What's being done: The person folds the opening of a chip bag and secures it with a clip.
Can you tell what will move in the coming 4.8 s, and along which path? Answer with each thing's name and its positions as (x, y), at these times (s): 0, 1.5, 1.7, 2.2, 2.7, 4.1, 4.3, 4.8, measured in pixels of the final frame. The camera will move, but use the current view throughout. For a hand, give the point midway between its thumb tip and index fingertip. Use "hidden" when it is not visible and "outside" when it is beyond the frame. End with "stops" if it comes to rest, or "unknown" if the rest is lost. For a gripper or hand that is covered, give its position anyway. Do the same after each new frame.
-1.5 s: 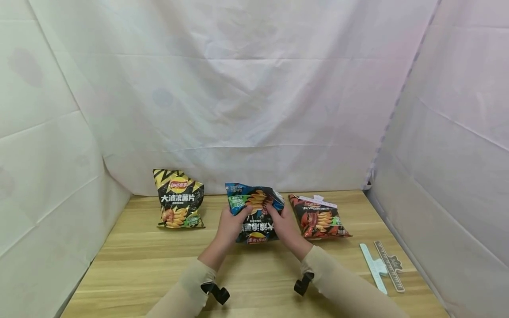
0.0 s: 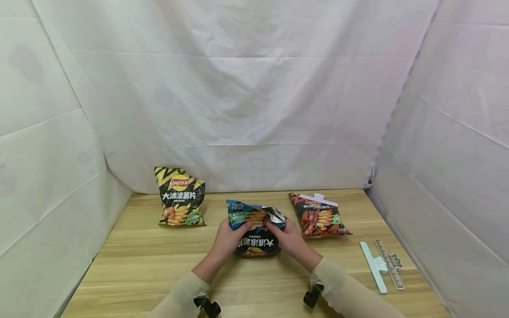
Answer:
left hand: (251, 220) (257, 211) (261, 212) (260, 212) (258, 209) (256, 213) (255, 213) (261, 211)
right hand: (267, 220) (276, 225) (277, 225) stops

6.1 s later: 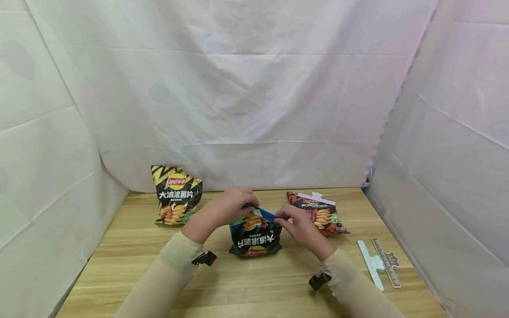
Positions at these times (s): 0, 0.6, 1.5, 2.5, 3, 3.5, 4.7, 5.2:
mint green bag clip: (371, 264) (371, 264) (371, 264) (371, 264) (370, 265) (369, 265) (367, 234) (333, 214)

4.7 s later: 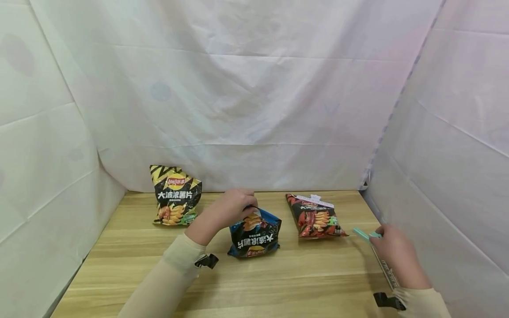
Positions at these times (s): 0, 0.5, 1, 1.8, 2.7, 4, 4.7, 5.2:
mint green bag clip: (367, 236) (333, 216) (300, 215) (285, 221) (280, 221) (280, 221) (271, 216) (268, 213)
left hand: (257, 213) (258, 213) (258, 213) (258, 214) (258, 214) (250, 207) stops
right hand: (379, 238) (341, 217) (304, 213) (290, 218) (284, 218) (283, 219) (273, 214) (270, 212)

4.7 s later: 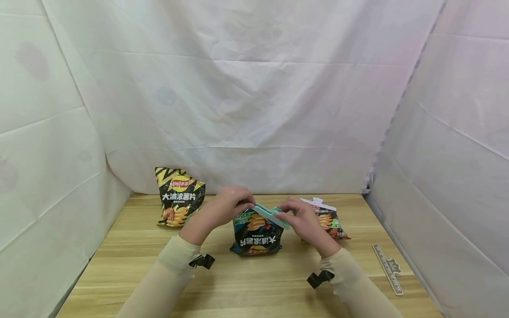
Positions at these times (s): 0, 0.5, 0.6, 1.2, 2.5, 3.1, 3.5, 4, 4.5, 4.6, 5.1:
blue and black chip bag: (257, 231) (258, 230) (258, 230) (257, 229) (257, 227) (259, 225) (262, 221) (264, 212) (265, 212) (265, 213) (267, 219)
mint green bag clip: (273, 216) (270, 213) (270, 213) (267, 212) (267, 211) (270, 209) (272, 202) (271, 192) (271, 193) (272, 195) (272, 201)
left hand: (254, 208) (254, 205) (254, 205) (245, 199) (251, 236) (252, 240) (253, 236) (256, 222) stops
right hand: (275, 215) (272, 213) (271, 213) (270, 212) (270, 210) (273, 205) (273, 196) (273, 185) (273, 188) (274, 190) (275, 197)

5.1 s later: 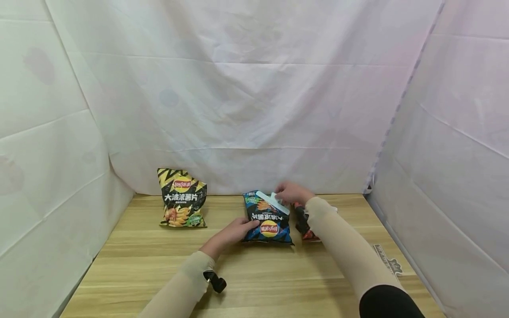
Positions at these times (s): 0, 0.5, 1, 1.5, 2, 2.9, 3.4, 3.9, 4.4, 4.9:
left hand: (258, 224) (261, 225) (257, 228) (256, 229) (255, 226) (235, 232) (229, 231) (176, 197) (155, 195) (153, 187)
right hand: (276, 197) (279, 205) (279, 208) (278, 207) (278, 205) (284, 224) (275, 225) (228, 216) (210, 201) (207, 192)

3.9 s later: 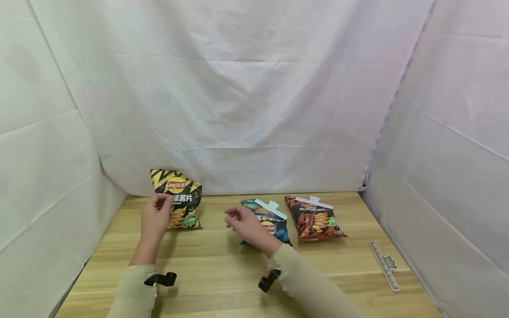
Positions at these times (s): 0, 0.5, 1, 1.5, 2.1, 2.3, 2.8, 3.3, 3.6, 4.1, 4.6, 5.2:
yellow and black chip bag: (177, 200) (177, 200) (177, 200) (179, 203) (184, 200) (190, 202) (215, 212) (244, 230) (251, 237) (255, 242) (255, 246) (255, 246)
left hand: (171, 198) (149, 197) (146, 189) (166, 196) (173, 192) (180, 194) (205, 204) (234, 222) (243, 229) (248, 235) (248, 242) (245, 225)
right hand: (224, 216) (205, 202) (202, 193) (197, 194) (200, 194) (208, 200) (234, 212) (266, 224) (279, 229) (283, 233) (279, 241) (278, 235)

